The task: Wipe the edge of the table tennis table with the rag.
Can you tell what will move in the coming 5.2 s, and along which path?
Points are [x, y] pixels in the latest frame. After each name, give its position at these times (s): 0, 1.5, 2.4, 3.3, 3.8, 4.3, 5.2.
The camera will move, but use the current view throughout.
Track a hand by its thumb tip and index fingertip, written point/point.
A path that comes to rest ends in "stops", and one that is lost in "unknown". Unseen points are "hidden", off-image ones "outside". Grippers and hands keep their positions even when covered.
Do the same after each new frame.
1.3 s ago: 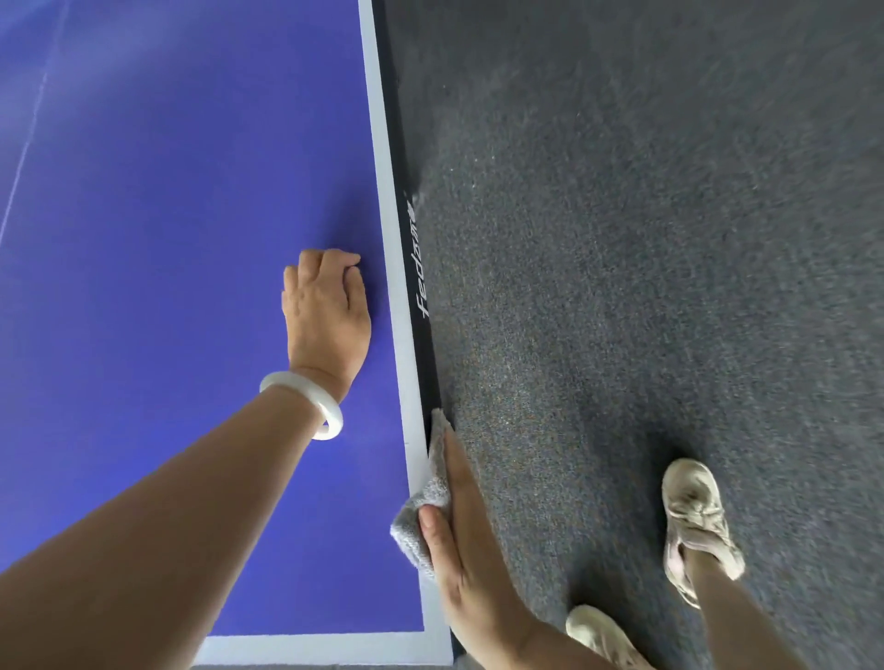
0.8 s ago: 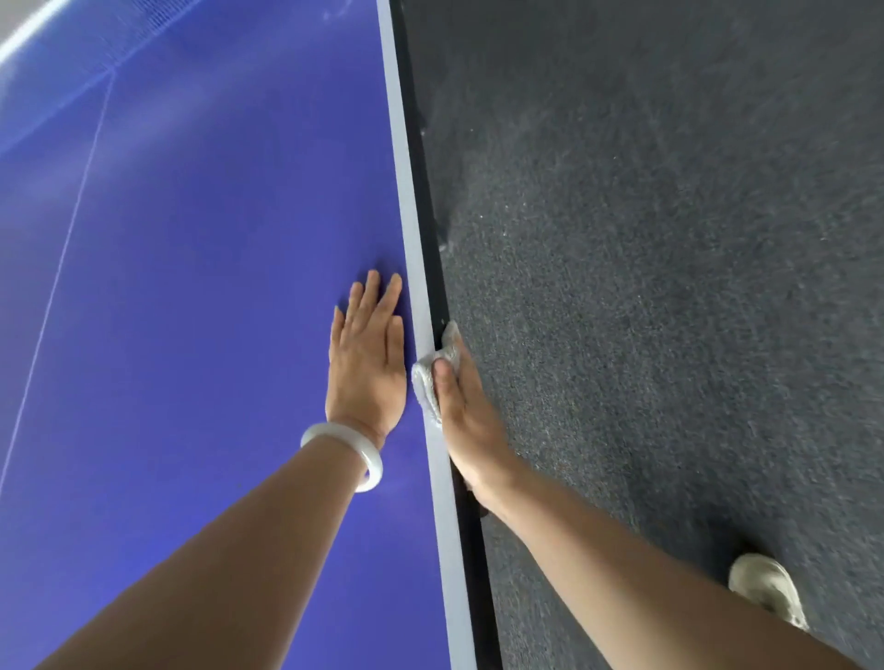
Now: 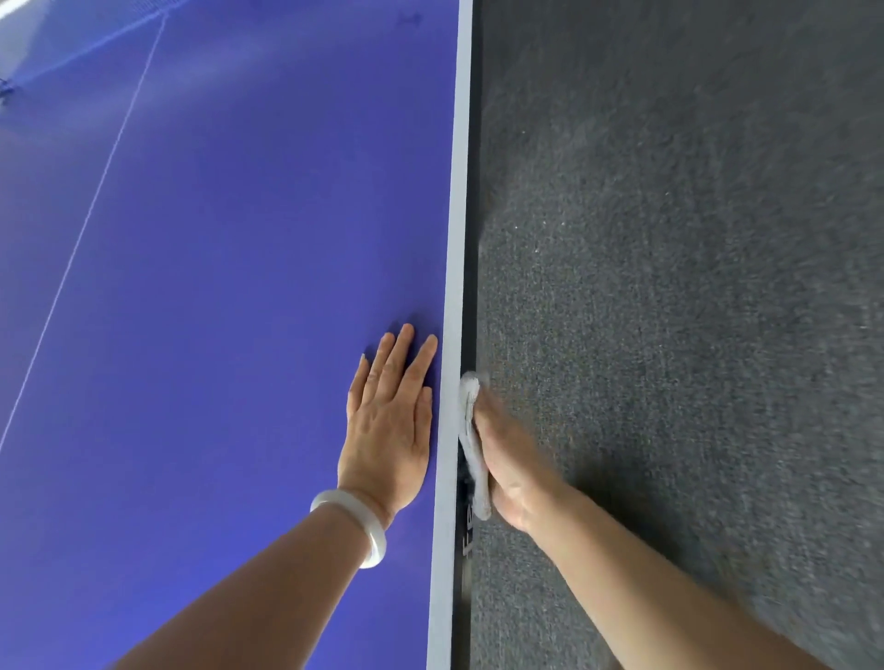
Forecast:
gray rag: [472, 442] [482, 296] [463, 161] [461, 141] [467, 56] [466, 62] outside
left hand: [417, 387]/[425, 340] [432, 134]/[425, 100] [433, 127]/[428, 102] [430, 134]/[426, 108] [432, 141]/[428, 112] [426, 52]/[425, 43] outside
right hand: [471, 382]/[446, 384] [475, 239]/[450, 277] [469, 149]/[483, 130] [464, 131]/[480, 115] [456, 47]/[466, 42] [460, 43]/[474, 59] outside

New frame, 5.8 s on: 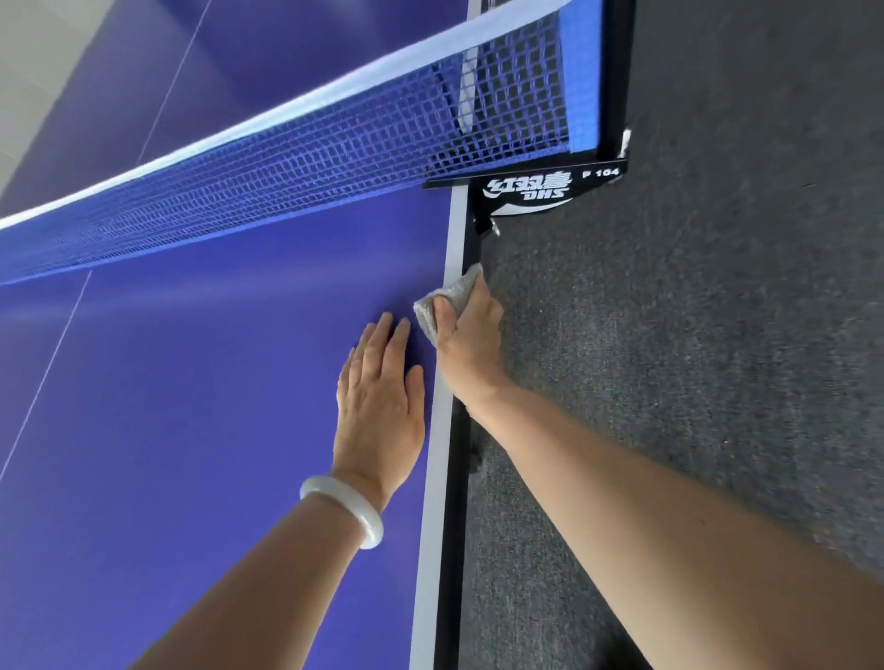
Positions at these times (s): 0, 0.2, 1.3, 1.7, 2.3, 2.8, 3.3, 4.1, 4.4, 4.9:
gray rag: [445, 301] [445, 280] [451, 254] [444, 441] [443, 459] [441, 446] [427, 618] outside outside outside
left hand: [409, 369]/[399, 327] [407, 366]/[397, 323] [412, 368]/[403, 325] [405, 370]/[401, 324] [407, 367]/[400, 324] [371, 642]/[373, 562] [360, 667]/[365, 581] outside/[366, 583] [365, 666]/[368, 598] outside
right hand: [441, 295]/[480, 266] [439, 273]/[479, 249] [444, 247]/[477, 233] [435, 427]/[470, 390] [438, 451]/[462, 417] [437, 442]/[460, 423] [425, 609]/[433, 578] outside/[456, 630] outside outside

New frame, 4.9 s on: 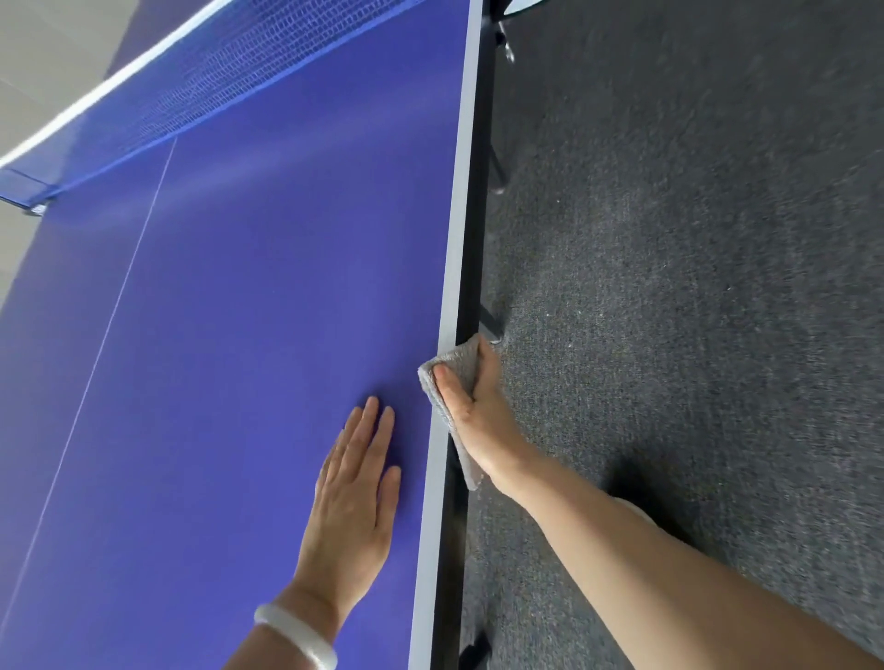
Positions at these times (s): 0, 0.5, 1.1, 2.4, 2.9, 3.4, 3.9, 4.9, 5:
gray rag: [450, 390] [443, 468] [432, 541] [428, 581] [426, 579] outside outside outside outside
left hand: [391, 465]/[386, 409] [382, 470]/[383, 415] [380, 469]/[381, 414] [381, 467]/[382, 423] outside outside outside outside outside
right hand: [436, 367]/[473, 331] [428, 452]/[450, 444] [420, 518]/[434, 501] [419, 578]/[473, 524] [417, 584]/[446, 534] outside outside outside outside

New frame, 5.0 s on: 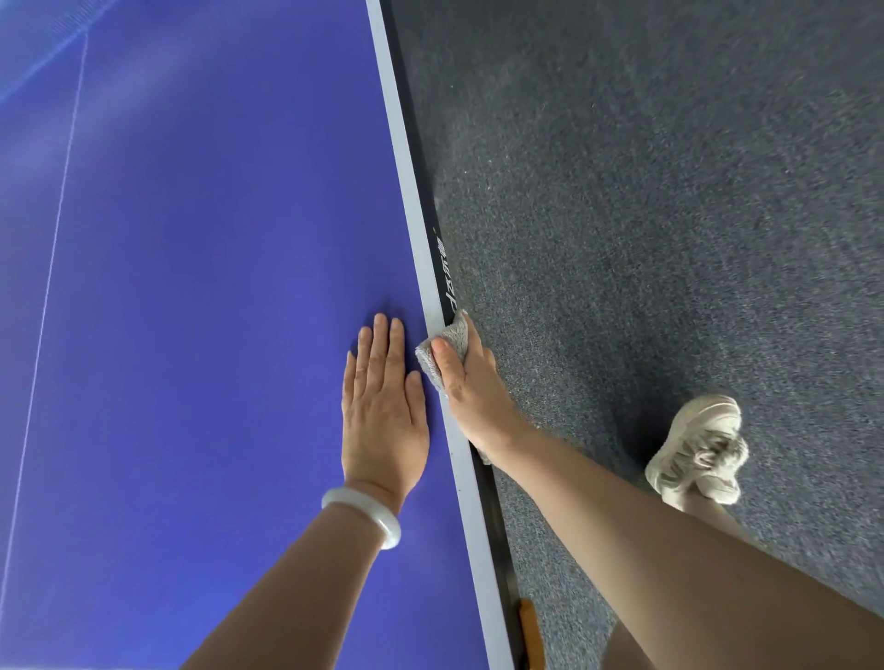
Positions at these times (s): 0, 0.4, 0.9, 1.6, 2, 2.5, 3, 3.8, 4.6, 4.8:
gray rag: [442, 352] [458, 440] [481, 541] [475, 547] [448, 388] [448, 392] [427, 276] [401, 118] [384, 42] [379, 16]
left hand: [409, 372]/[392, 327] [404, 374]/[389, 327] [406, 372]/[390, 328] [405, 371]/[388, 324] [404, 369]/[388, 323] [389, 216]/[383, 185] [367, 168]/[366, 132] [373, 170]/[368, 142] [338, 3]/outside outside
right hand: [436, 339]/[465, 311] [448, 421]/[470, 379] [471, 535]/[493, 459] [463, 553]/[499, 477] [439, 375]/[456, 342] [438, 374]/[456, 350] [418, 247]/[435, 252] [385, 89]/[400, 115] [370, 18]/[380, 46] outside/[377, 19]

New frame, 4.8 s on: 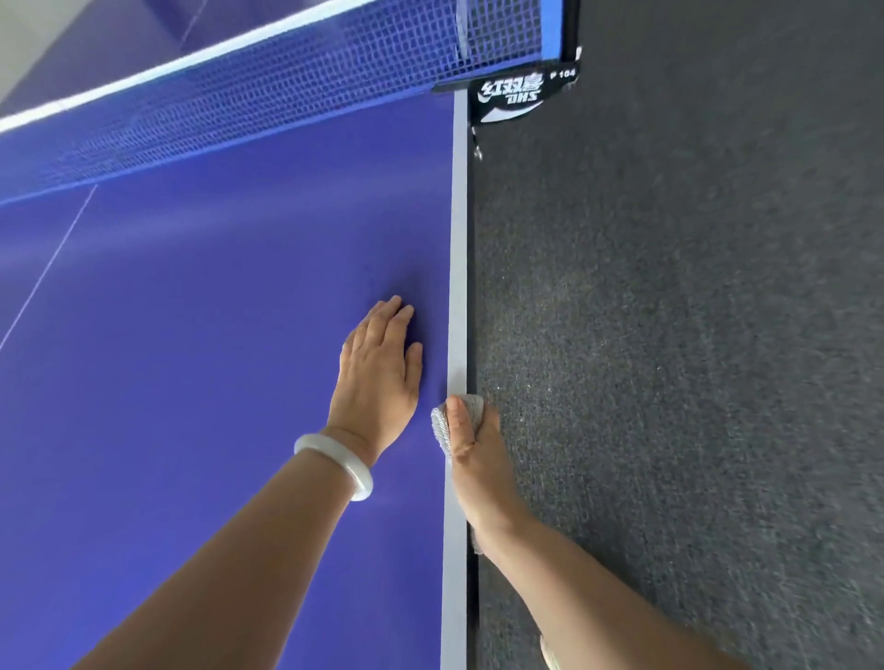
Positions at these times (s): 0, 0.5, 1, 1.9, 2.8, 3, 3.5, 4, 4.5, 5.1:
gray rag: [456, 421] [464, 266] [460, 172] [577, 196] outside outside [500, 11] [476, 79] [477, 43] [481, 59]
left hand: [412, 343]/[405, 307] [432, 249]/[424, 217] [419, 204]/[425, 173] [421, 210]/[428, 181] outside outside [434, 2]/[423, 2] [434, 14]/[423, 10] stops
right hand: [451, 399]/[452, 408] [454, 243]/[458, 265] [458, 143]/[466, 171] [548, 163]/[552, 177] outside outside outside/[484, 4] [474, 67]/[468, 82] [480, 53]/[470, 23] [479, 70]/[474, 43]

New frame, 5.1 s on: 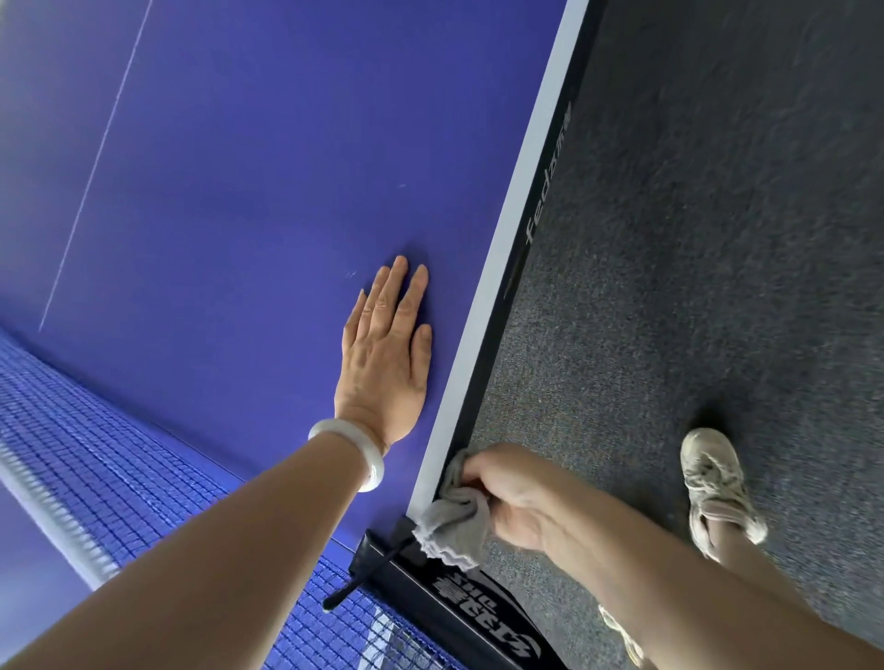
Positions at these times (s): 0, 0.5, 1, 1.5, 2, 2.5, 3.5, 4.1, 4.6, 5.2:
gray rag: [453, 517] [476, 419] [480, 402] [525, 284] [480, 299] [500, 223] [569, 23] [558, 60] [544, 120] [570, 37]
left hand: [417, 323]/[415, 270] [419, 323]/[419, 273] [420, 324]/[418, 272] [419, 323]/[418, 273] [419, 326]/[420, 275] [417, 324]/[419, 273] [459, 138]/[450, 93] [459, 141]/[449, 94] [462, 133]/[449, 100] [470, 56]/[465, 57]
right hand: [460, 493]/[452, 479] [493, 387]/[493, 381] [458, 371]/[490, 322] [534, 238]/[543, 274] [472, 249]/[513, 257] [500, 158]/[511, 198] outside/[567, 12] outside/[542, 50] [535, 49]/[532, 101] outside/[560, 24]

